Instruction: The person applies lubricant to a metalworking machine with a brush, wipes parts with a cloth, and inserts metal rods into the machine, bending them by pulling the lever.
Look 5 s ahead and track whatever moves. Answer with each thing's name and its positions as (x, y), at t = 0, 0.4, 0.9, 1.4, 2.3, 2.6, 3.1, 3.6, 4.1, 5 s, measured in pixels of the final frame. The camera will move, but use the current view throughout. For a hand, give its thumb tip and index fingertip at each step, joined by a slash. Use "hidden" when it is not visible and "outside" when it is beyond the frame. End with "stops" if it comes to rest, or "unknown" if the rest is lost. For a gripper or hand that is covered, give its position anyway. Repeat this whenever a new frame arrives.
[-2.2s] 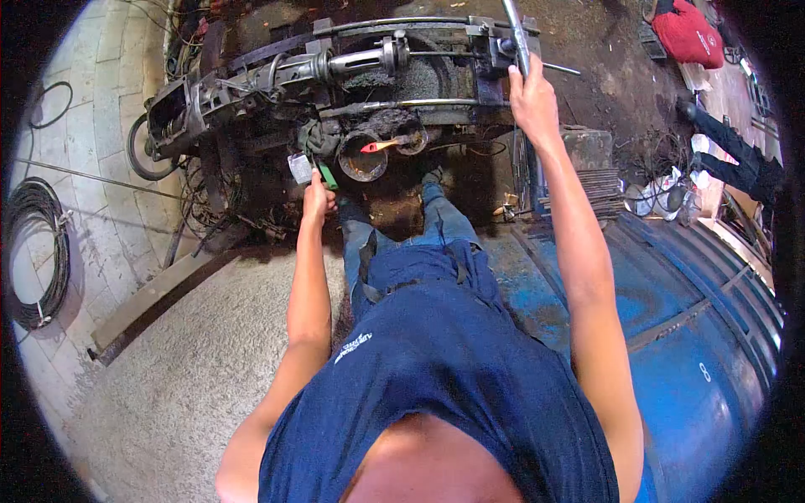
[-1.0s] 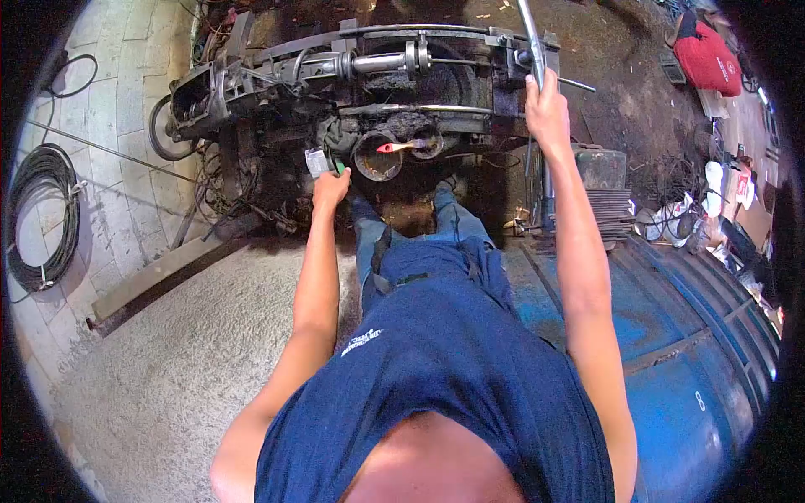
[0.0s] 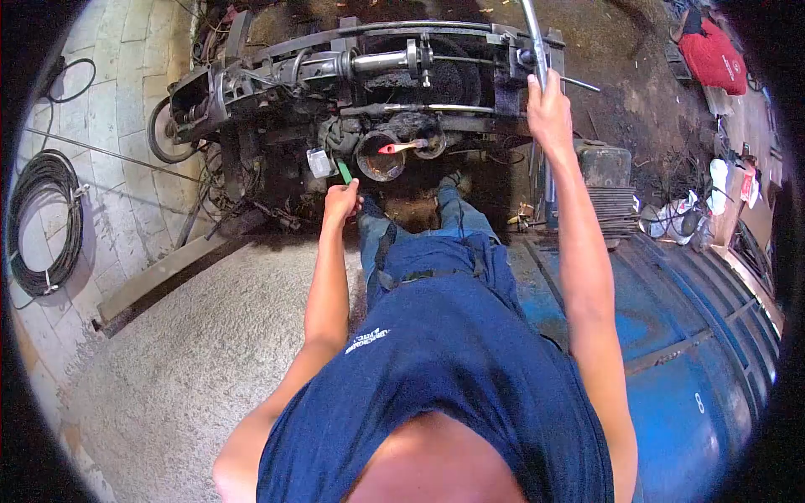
long steel handle bar: (541, 60) (539, 59) (538, 57) (537, 58) (535, 58) (534, 52) (537, 55) (536, 53) (580, 69) (566, 51)
steel spindle with die head: (391, 58) (391, 58) (391, 58) (391, 58) (391, 58) (391, 58) (396, 59) (396, 61) (438, 61) (421, 58)
left hand: (355, 179)/(358, 196) (348, 174)/(353, 182) (351, 175)/(355, 182) (351, 175)/(356, 183) (366, 184)/(359, 186) (349, 112)/(342, 102) (375, 70)/(380, 57) (378, 73)/(380, 57) (420, 73)/(426, 56) (400, 65)/(408, 32)
right hand: (533, 77)/(543, 79) (533, 76)/(542, 76) (533, 75)/(541, 77) (530, 74)/(539, 78) (527, 73)/(537, 79) (529, 67)/(537, 75) (531, 70)/(535, 78) (531, 69)/(536, 85) (575, 83)/(576, 101) (562, 78)/(563, 93)

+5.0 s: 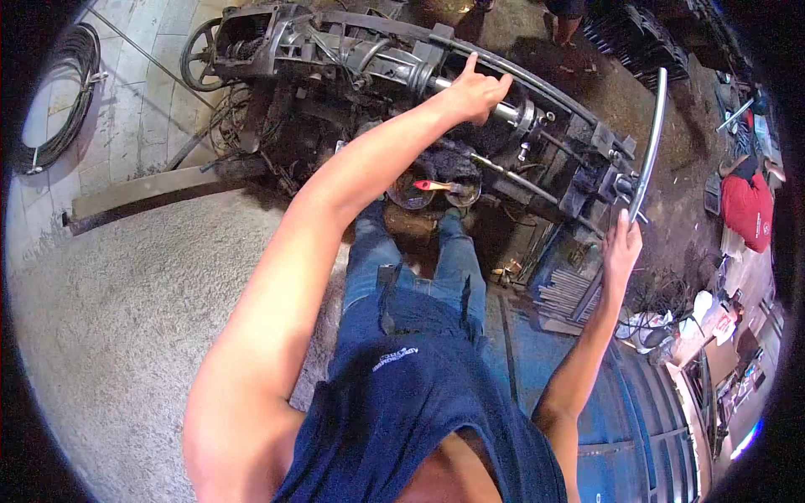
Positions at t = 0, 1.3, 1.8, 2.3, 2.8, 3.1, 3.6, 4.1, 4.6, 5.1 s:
long steel handle bar: (642, 189) (642, 179) (642, 179) (642, 177) (644, 176) (641, 173) (635, 177) (633, 184) (629, 190) (627, 197)
steel spindle with die head: (502, 111) (502, 109) (501, 110) (501, 110) (499, 108) (496, 108) (479, 99) stops
left hand: (478, 108)/(503, 78) (475, 119)/(510, 84) (475, 113)/(489, 98) (483, 116)/(485, 97) (481, 120)/(484, 101) (481, 123)/(479, 98) (398, 156)/(387, 136) (369, 190)/(372, 186) (363, 171)/(372, 181) (365, 177)/(372, 185)

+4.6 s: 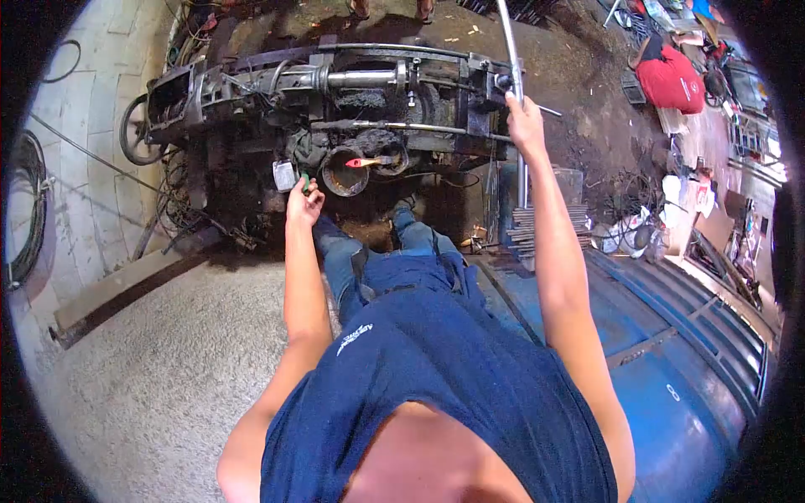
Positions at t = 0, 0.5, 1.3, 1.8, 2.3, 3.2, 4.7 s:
red-handled brush: (366, 162) (366, 162) (361, 160) (456, 135) (449, 122) (405, 167) (482, 153)
long steel handle bar: (517, 82) (515, 83) (519, 117) stops
left hand: (301, 177)/(311, 182) (304, 180)/(312, 184) (313, 190)/(302, 174) (605, 407)/(624, 385) (288, 230)/(289, 201) (310, 233)/(304, 219) (331, 230)/(325, 216)
right hand: (508, 97)/(510, 114) (507, 94)/(513, 108) (364, 165)/(370, 158) (458, 145)/(461, 136) (447, 124)/(451, 118) (407, 173)/(408, 163) (482, 155)/(480, 158)

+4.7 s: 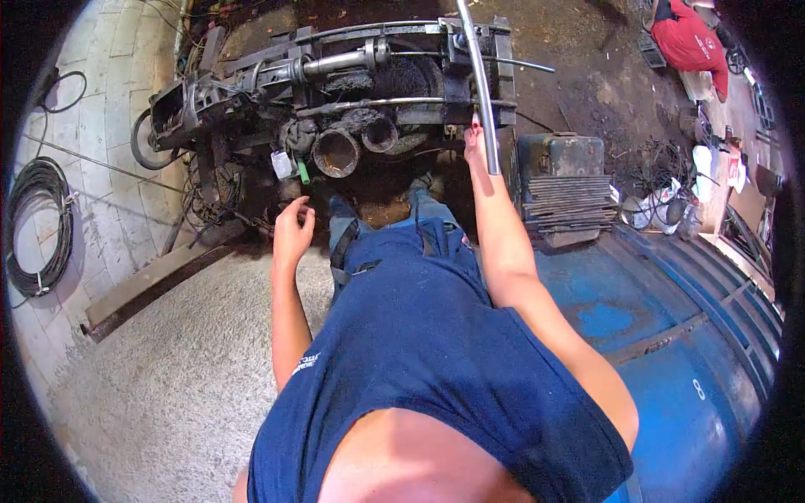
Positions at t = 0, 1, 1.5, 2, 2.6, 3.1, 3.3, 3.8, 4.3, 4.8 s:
red-handled brush: (475, 121) (472, 123) (472, 123) (472, 123) (472, 123) (472, 121) (472, 120) (473, 118) (471, 121) (411, 104)
left hand: (311, 211)/(306, 197) (311, 172)/(295, 166) (312, 172)/(301, 167) (312, 173)/(299, 167) (311, 181)/(299, 170) stops
right hand: (478, 123)/(476, 127) (451, 11)/outside (451, 7)/outside (449, 6)/outside (519, 114)/(514, 115) (468, 113)/(466, 117) (474, 107)/(470, 114) (468, 122)/(464, 128) (471, 115)/(468, 119) (418, 132)/(420, 130)

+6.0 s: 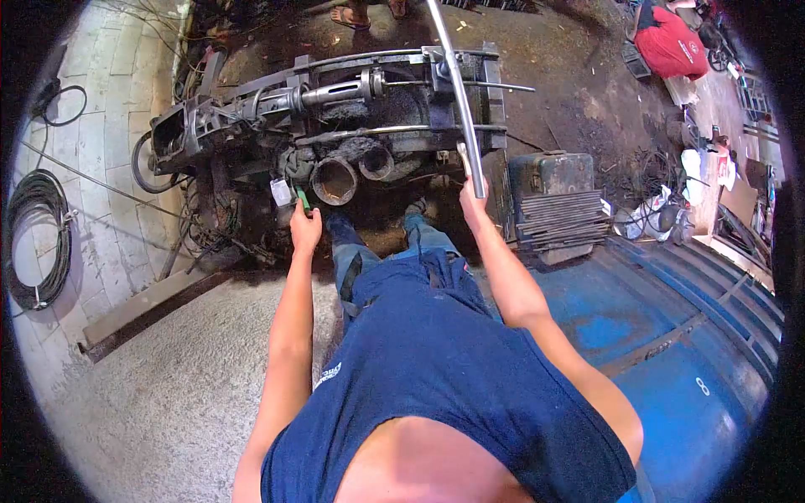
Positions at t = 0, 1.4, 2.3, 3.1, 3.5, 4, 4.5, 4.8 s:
right hand: (470, 175)/(467, 176) (423, 54)/(435, 18) (420, 52)/(440, 19) (427, 49)/(440, 20) (426, 50)/(436, 21) (487, 109)/(492, 106) (465, 140)/(474, 141) (463, 156)/(468, 162)

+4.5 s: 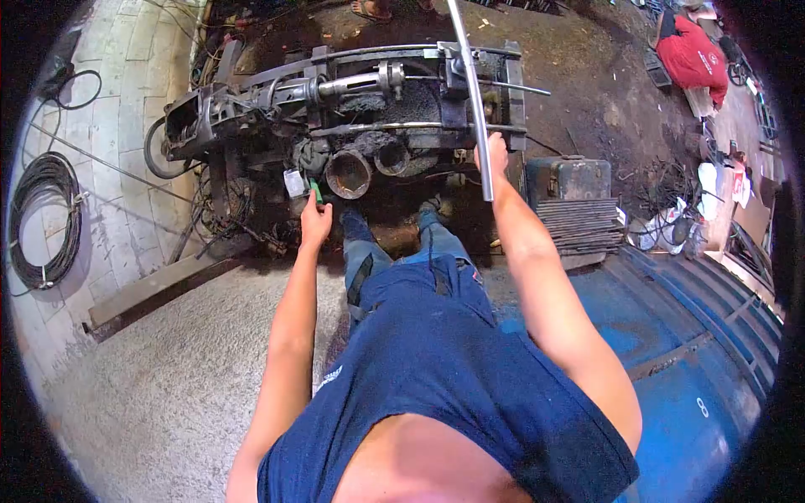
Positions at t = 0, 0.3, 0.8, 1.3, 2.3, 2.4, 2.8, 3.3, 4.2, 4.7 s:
red-handled brush: hidden hidden (417, 97) (427, 165) (477, 157) (476, 154) hidden hidden hidden hidden
right hand: (484, 140)/(493, 141) (481, 156)/(485, 162) (415, 120)/(425, 104) (431, 187)/(436, 171) (485, 152)/(477, 160) (486, 158)/(479, 163) (450, 39)/(469, 21) (442, 37)/(454, 6) (441, 38)/(453, 6) (447, 52)/(459, 24)

